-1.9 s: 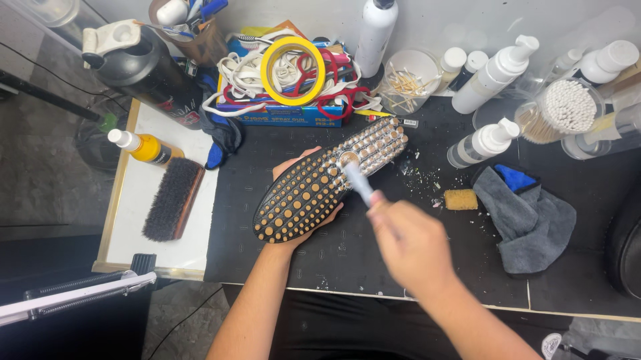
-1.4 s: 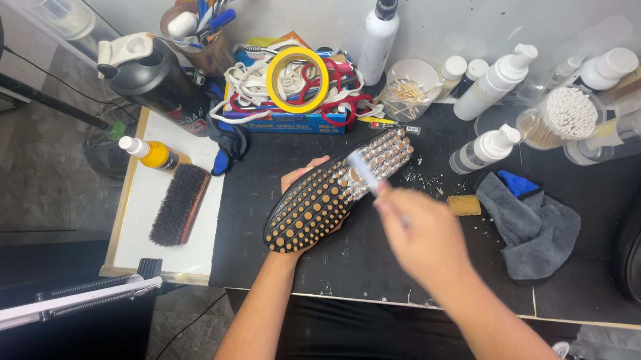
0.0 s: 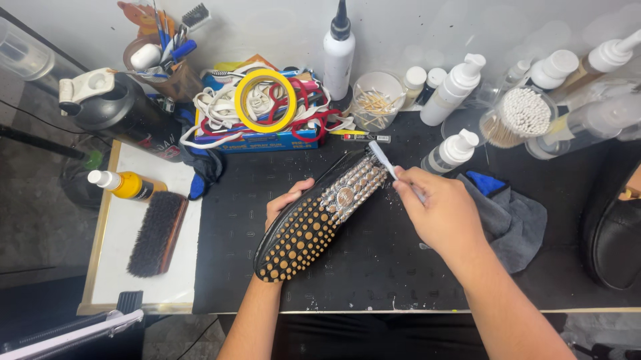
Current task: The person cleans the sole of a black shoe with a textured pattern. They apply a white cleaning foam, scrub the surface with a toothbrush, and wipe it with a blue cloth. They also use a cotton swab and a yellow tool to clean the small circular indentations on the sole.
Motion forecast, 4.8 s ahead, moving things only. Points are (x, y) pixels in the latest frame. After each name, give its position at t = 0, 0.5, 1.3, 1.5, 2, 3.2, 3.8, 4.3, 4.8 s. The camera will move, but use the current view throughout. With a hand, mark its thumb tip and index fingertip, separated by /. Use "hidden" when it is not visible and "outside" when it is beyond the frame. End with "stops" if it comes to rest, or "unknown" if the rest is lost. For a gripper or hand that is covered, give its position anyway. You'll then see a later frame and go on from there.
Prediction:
black shoe with tan-studded sole: (322, 213) (317, 209) (288, 191) (294, 193) (297, 200) (285, 229) (304, 208) (298, 218) (312, 225)
white toothbrush: (394, 172) (357, 208) (387, 189) (377, 186) (417, 188) (392, 191) stops
blue and gray cloth: (509, 218) (509, 218) (509, 218) (509, 218) (509, 218) (325, 217) (375, 190) (341, 171) (336, 173)
left hand: (310, 216)/(296, 193) (306, 208)/(292, 185) (299, 220)/(292, 199) (303, 221)/(296, 203) (311, 232)/(280, 188) (286, 193)/(301, 188) (321, 226)/(298, 185) (320, 227)/(308, 195) (293, 202)/(303, 187)
right hand: (391, 193)/(393, 185) (366, 219)/(362, 205) (389, 206)/(389, 187) (386, 204)/(384, 184) (440, 201)/(445, 181) (333, 185)/(326, 153) (380, 164)/(390, 147) (328, 208)/(320, 174) (337, 183)/(336, 144)

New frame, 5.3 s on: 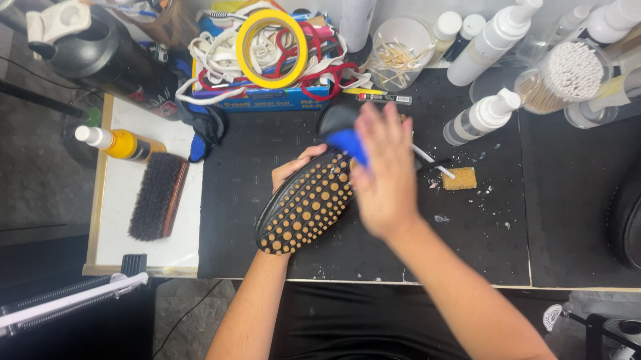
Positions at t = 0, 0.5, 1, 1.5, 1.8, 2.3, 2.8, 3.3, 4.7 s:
black shoe with tan-studded sole: (320, 192) (304, 189) (316, 183) (320, 171) (316, 175) (320, 170) (319, 171) (310, 184) (293, 192)
blue and gray cloth: (349, 135) (350, 130) (360, 137) (361, 128) (351, 137) (415, 125) (373, 81) (368, 108) (367, 171)
left hand: (300, 163)/(315, 149) (314, 159)/(321, 159) (320, 169)/(318, 145) (342, 191)/(310, 142) (339, 196)/(314, 143) (340, 200)/(307, 150) (330, 188)/(294, 149) (329, 206)/(301, 154) (334, 208)/(316, 160)
right hand: (354, 170)/(358, 122) (324, 197)/(315, 158) (336, 191)/(325, 155) (364, 157)/(353, 138) (369, 163)/(359, 152) (402, 158)/(404, 143) (382, 129)/(376, 104) (384, 157)/(377, 121) (315, 205)/(308, 175)

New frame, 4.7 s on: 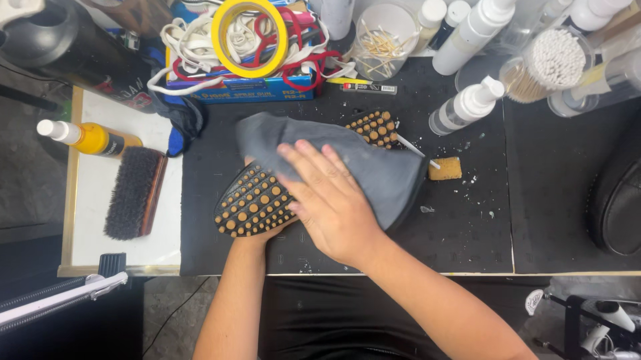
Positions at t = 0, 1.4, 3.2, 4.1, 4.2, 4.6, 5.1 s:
black shoe with tan-studded sole: (275, 190) (300, 175) (317, 160) stops
blue and gray cloth: (346, 165) (358, 145) (455, 153) stops
left hand: (318, 204)/(298, 157) (322, 215)/(296, 148) (332, 184)/(329, 119) stops
right hand: (296, 202)/(288, 172) (357, 164)/(362, 145) unknown

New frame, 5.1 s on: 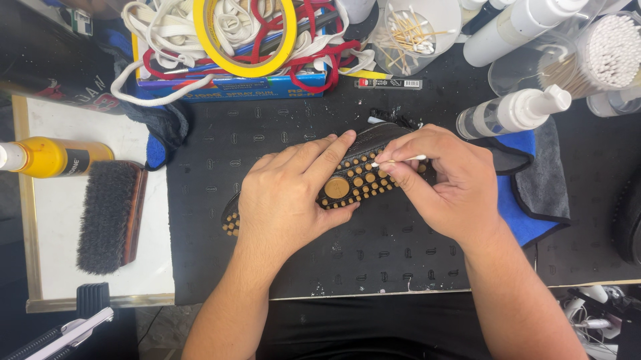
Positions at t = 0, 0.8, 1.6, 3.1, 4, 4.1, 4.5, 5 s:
black shoe with tan-studded sole: (335, 181) (335, 182) (335, 180) (305, 140) (312, 172) (310, 174) (311, 174) (351, 174)
white toothbrush: (381, 120) (381, 120) (381, 120) (411, 187) (408, 210) stops
cotton swab: (399, 161) (399, 162) (392, 153) (465, 118) stops
yellow tweezers: (369, 74) (369, 74) (369, 74) (369, 74) (356, 71) (358, 78) (384, 74) (461, 145)
slim black case with red label: (389, 83) (389, 83) (389, 83) (389, 83) (389, 83) (366, 95) (393, 97) (393, 97)
left hand: (350, 209)/(351, 132) (352, 209)/(353, 131) (351, 207)/(353, 130) (319, 171)/(286, 101) (324, 199)/(329, 127) (324, 201)/(330, 129) (326, 201)/(330, 129) (360, 208)/(378, 129)
right hand: (389, 164)/(396, 156) (385, 160)/(398, 155) (382, 152)/(385, 150) (414, 155)/(418, 137) (366, 72)/(365, 66) (365, 83)/(367, 75) (386, 87)/(393, 78) (461, 150)/(470, 141)

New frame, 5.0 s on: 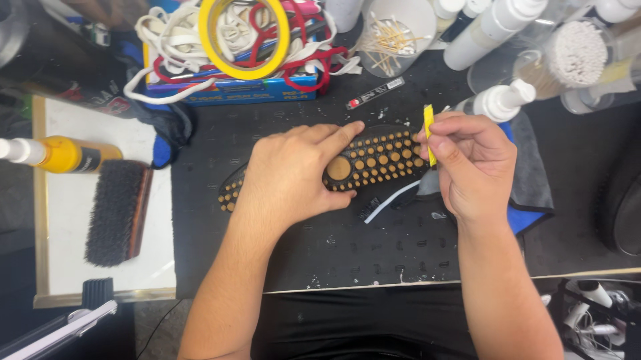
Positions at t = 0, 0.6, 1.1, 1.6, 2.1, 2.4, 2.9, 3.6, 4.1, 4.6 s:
yellow tweezers: (430, 135) (426, 135) (422, 135) (430, 138) (419, 142) (417, 144) (417, 142) stops
left hand: (346, 198)/(358, 125) (353, 191)/(372, 116) stops
right hand: (431, 140)/(437, 132) (430, 145)/(446, 128) (435, 148)/(425, 127) (420, 148)/(441, 117) (409, 145)/(414, 137) (408, 145)/(413, 139) (407, 143)/(413, 135) (407, 141)/(413, 133) (408, 140)/(415, 132) (412, 139)/(414, 133)

